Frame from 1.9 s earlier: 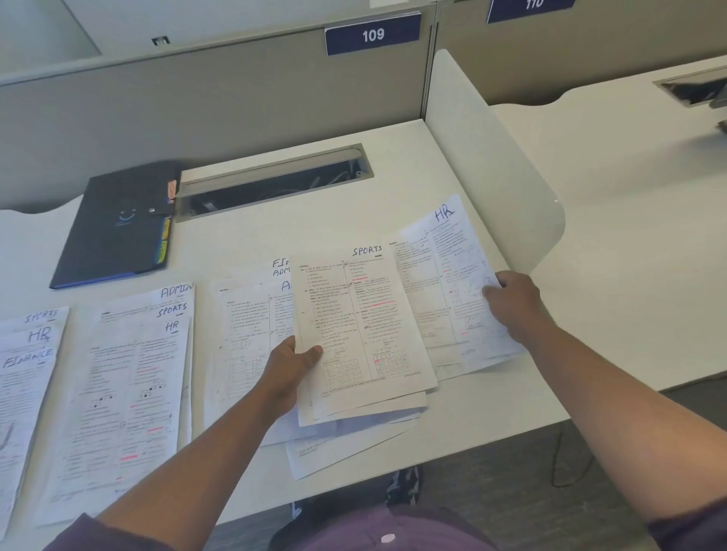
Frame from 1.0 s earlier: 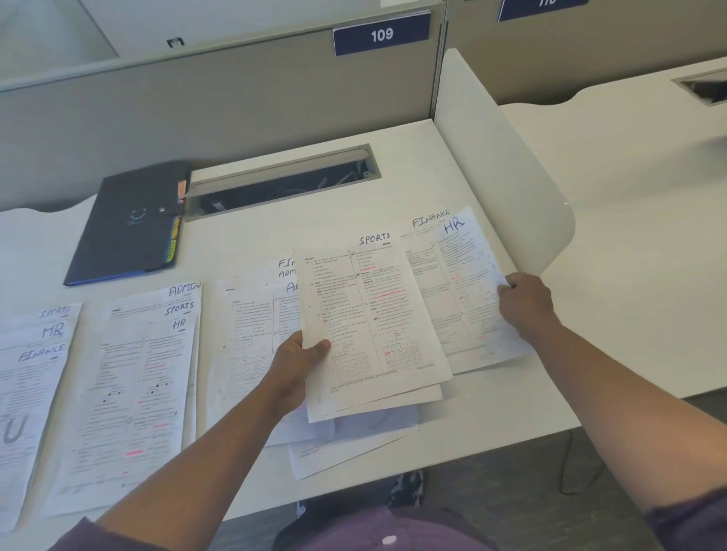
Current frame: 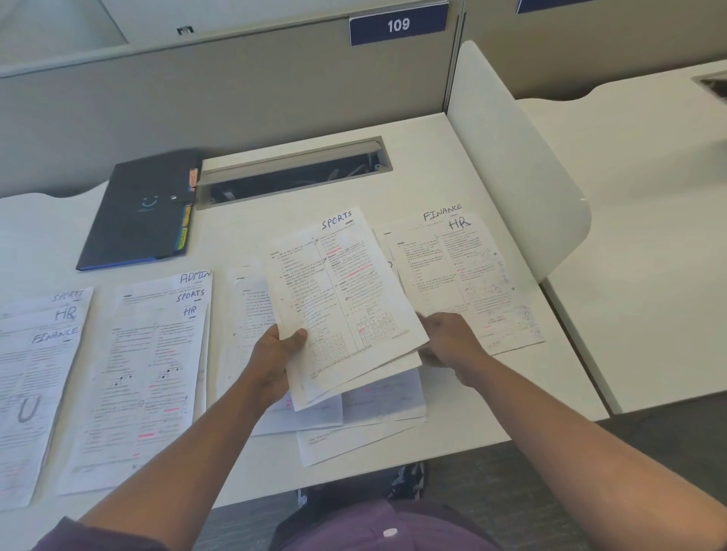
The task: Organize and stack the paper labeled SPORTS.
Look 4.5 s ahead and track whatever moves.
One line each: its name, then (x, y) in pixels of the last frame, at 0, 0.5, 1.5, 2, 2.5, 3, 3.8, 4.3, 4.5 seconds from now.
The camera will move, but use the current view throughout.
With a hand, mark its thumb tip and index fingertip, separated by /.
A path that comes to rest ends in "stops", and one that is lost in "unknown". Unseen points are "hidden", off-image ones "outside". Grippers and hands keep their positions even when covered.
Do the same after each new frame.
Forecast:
SPORTS sheet with red marks: (344, 300) (441, 291) (471, 293) (490, 285) stops
ADMIN sheet: (381, 373) (462, 380) hidden hidden hidden hidden hidden hidden hidden
HR sheet with large label: (377, 400) (377, 400) (377, 400) (377, 400) (381, 343) (379, 348) (447, 293) (378, 304) (346, 339)
SPORTS sheet with peaked graphs: (350, 443) (350, 443) (350, 443) (350, 443) (350, 443) (366, 438) (439, 382) (377, 410) (349, 433)
left hand: (306, 334)/(308, 321) (375, 340)/(371, 335) (410, 404)/(397, 350) (392, 394)/(390, 345) (383, 377)/(385, 342) (368, 357)/(364, 332) (344, 361)/(337, 325) (290, 304)/(321, 308) (278, 326)/(295, 325)
right hand: (415, 315)/(412, 335) (485, 300)/(481, 294) (516, 298)/(521, 276) (416, 356)/(424, 348) (400, 358)/(401, 354) (415, 339)/(408, 346) (493, 275)/(484, 281) (441, 309)/(431, 304) (412, 333)/(402, 333)

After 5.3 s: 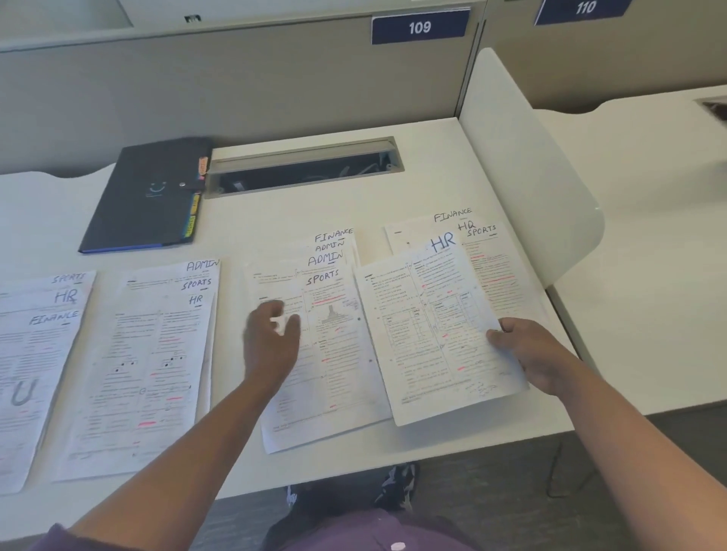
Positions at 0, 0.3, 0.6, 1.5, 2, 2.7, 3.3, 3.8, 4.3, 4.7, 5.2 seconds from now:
SPORTS sheet with red marks: (500, 284) (500, 284) (500, 284) (538, 300) (505, 310) (502, 300) (428, 303) (348, 309) (251, 342) (178, 320) (171, 290)
ADMIN sheet: hidden hidden hidden hidden (509, 294) (505, 288) (482, 256) (458, 296) stops
HR sheet with large label: (438, 329) (448, 339) (456, 342) (461, 345) (453, 353) (454, 345) (371, 343) (299, 367) (194, 384) (130, 405) (125, 401)
left hand: (295, 315)/(284, 305) (393, 317)/(396, 318) (407, 320)/(410, 318) (411, 321)/(414, 319) (410, 330)/(407, 319) (412, 323)/(410, 314) (331, 332)/(338, 324) (259, 356)/(268, 345) (136, 378)/(142, 372) (96, 385)/(94, 386) (93, 380)/(90, 379)
right hand: (488, 334)/(477, 335) (500, 338)/(487, 336) (529, 310)/(540, 296) (545, 327)/(540, 326) (540, 320)/(535, 312) (526, 312)/(526, 308) (546, 273)/(543, 268) (475, 288)/(486, 267) (264, 331)/(263, 346) (275, 296)/(269, 307) (290, 276)/(282, 279)

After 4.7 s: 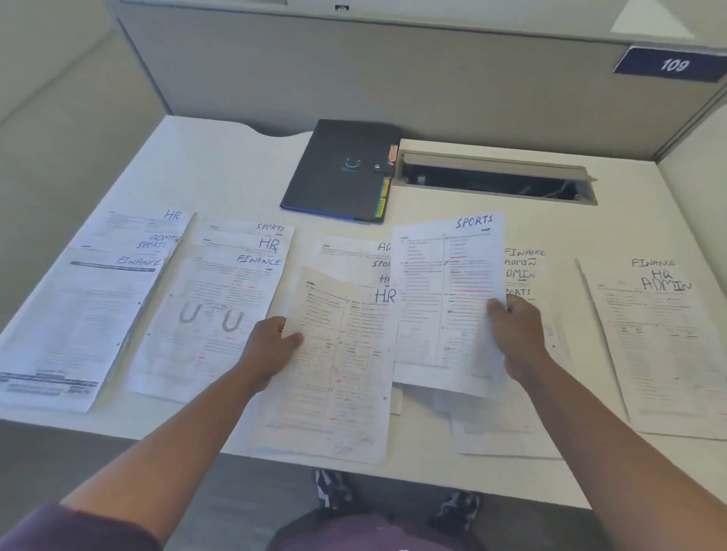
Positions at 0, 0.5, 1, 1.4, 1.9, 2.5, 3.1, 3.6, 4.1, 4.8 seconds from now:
SPORTS sheet with red marks: (448, 304) (491, 278) (446, 302) (421, 306) (341, 309) (221, 284) (194, 263) (209, 267) stops
HR sheet with large label: (332, 364) (341, 358) (375, 375) stops
FINANCE sheet with black bands: (82, 327) (82, 327) (82, 327) (82, 327) (82, 327) (82, 327) (82, 327) (89, 333) (105, 333) (106, 333)
left hand: (299, 335)/(300, 336) (299, 330)/(300, 329) (304, 314)/(295, 301) (352, 321)/(354, 330) (278, 341)/(281, 342) (75, 315)/(57, 304) (73, 309)/(42, 294) (44, 302)/(47, 306) (56, 298)/(55, 291) (70, 293)/(52, 295)
right hand: (495, 302)/(487, 311) (542, 289)/(528, 290) (499, 302)/(488, 299) (469, 299)/(456, 300) (389, 302)/(376, 301) (258, 280)/(250, 277) (226, 266)/(220, 261) (239, 271)/(235, 266) stops

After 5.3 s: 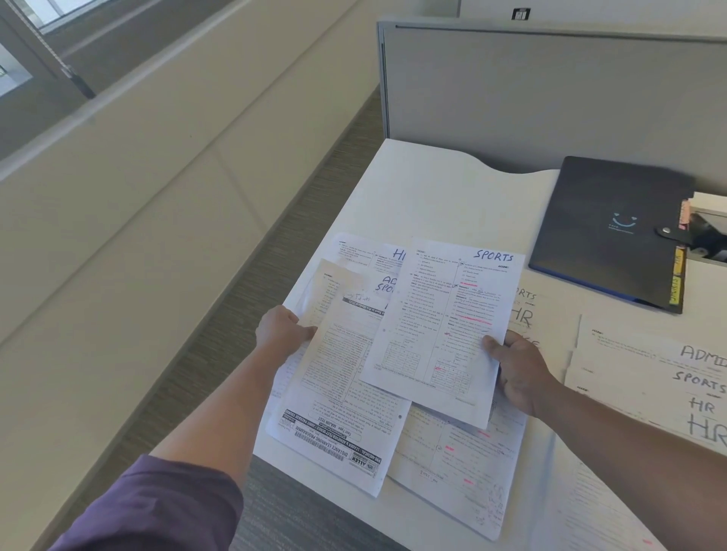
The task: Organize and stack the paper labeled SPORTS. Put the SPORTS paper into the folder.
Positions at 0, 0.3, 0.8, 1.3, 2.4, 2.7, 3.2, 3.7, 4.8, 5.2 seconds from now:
SPORTS sheet with red marks: (445, 327) (445, 328) (442, 326) (482, 324) hidden hidden hidden hidden hidden hidden
SPORTS sheet with margin scribbles: (378, 289) (336, 308) (306, 282) (357, 266) (578, 467) (644, 472) (508, 388) (456, 349) (458, 350) (467, 344)
SPORTS sheet with faint print: (526, 294) (526, 294) (526, 294) (526, 294) (526, 294) (526, 294) (526, 294) (526, 294) (561, 344) (619, 328)
FINANCE sheet with black bands: (343, 381) (336, 376) (329, 349) stops
left hand: (313, 331)/(294, 326) (301, 312)/(296, 311) (266, 280)/(281, 270) (308, 245)/(321, 242) (542, 438)/(545, 432) (594, 443)/(583, 447) (465, 377)/(474, 372) (418, 344)/(419, 339) (419, 344)/(424, 341) (428, 339)/(435, 336)
right hand: (484, 341)/(476, 331) (484, 342)/(476, 332) (483, 342)/(476, 332) (527, 341)/(514, 334) (680, 504)/(654, 488) outside (601, 409)/(583, 403) (558, 346)/(551, 331) (569, 331)/(598, 345) (681, 324)/(687, 349)

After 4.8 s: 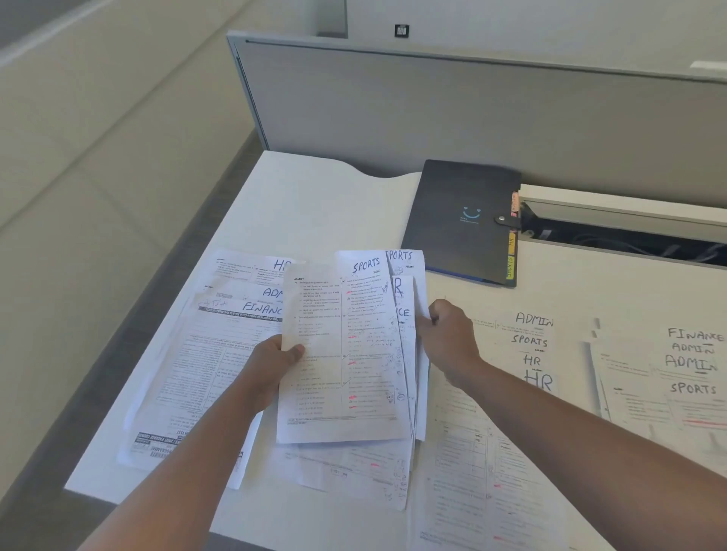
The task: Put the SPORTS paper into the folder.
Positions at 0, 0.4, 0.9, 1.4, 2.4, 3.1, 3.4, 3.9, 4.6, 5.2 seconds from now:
SPORTS sheet with margin scribbles: (343, 350) (349, 344) (438, 332) (629, 426) outside outside (696, 367) (715, 387) (708, 480) outside
SPORTS sheet with faint print: (416, 329) (449, 309) (618, 341) outside hidden hidden hidden hidden hidden hidden
left hand: (301, 351)/(306, 347) (305, 345)/(312, 341) (390, 322)/(403, 320) (575, 399)/(582, 398) (671, 436)/(721, 417) (686, 448)/(714, 444) (642, 399)/(648, 386) (615, 399)/(602, 374) (619, 440)/(620, 440) (656, 381)/(687, 382)
right hand: (421, 317)/(439, 325) (488, 298)/(489, 318) (716, 338)/(702, 356) outside outside outside outside outside outside outside

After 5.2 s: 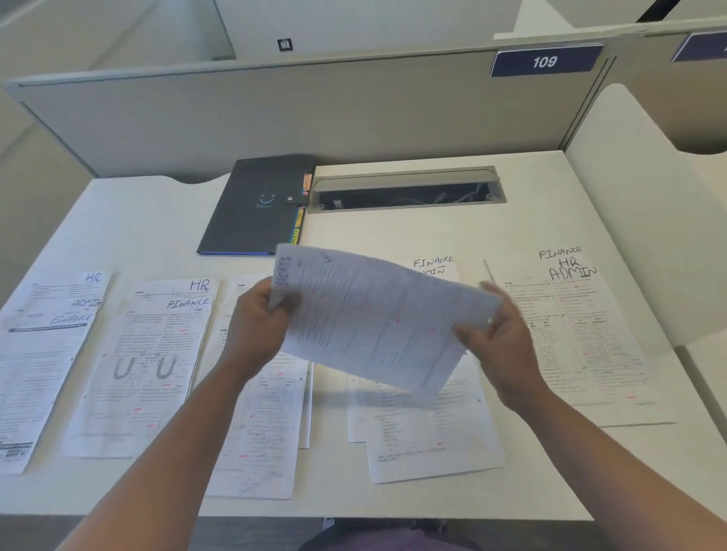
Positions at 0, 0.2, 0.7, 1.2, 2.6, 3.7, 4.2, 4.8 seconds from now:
SPORTS sheet with peaked graphs: (429, 409) (429, 409) (429, 409) (385, 396) (408, 335) (426, 332) (353, 332) (219, 358)
SPORTS sheet with margin scribbles: (381, 316) (396, 312) (459, 322) (445, 351) hidden hidden hidden hidden
left hand: (293, 296)/(304, 291) (327, 271)/(334, 275) (361, 332)/(348, 315) (366, 385)/(353, 372) (339, 322)/(344, 325) (380, 352)/(385, 331) (311, 342)/(310, 329) (191, 358)/(199, 349)
right hand: (456, 328)/(475, 291) (468, 313)/(480, 268) (506, 343)/(496, 339) (485, 368)/(480, 367) (457, 352)/(447, 342) (466, 352)/(453, 346) (407, 350)/(391, 339) (293, 351)/(295, 348)

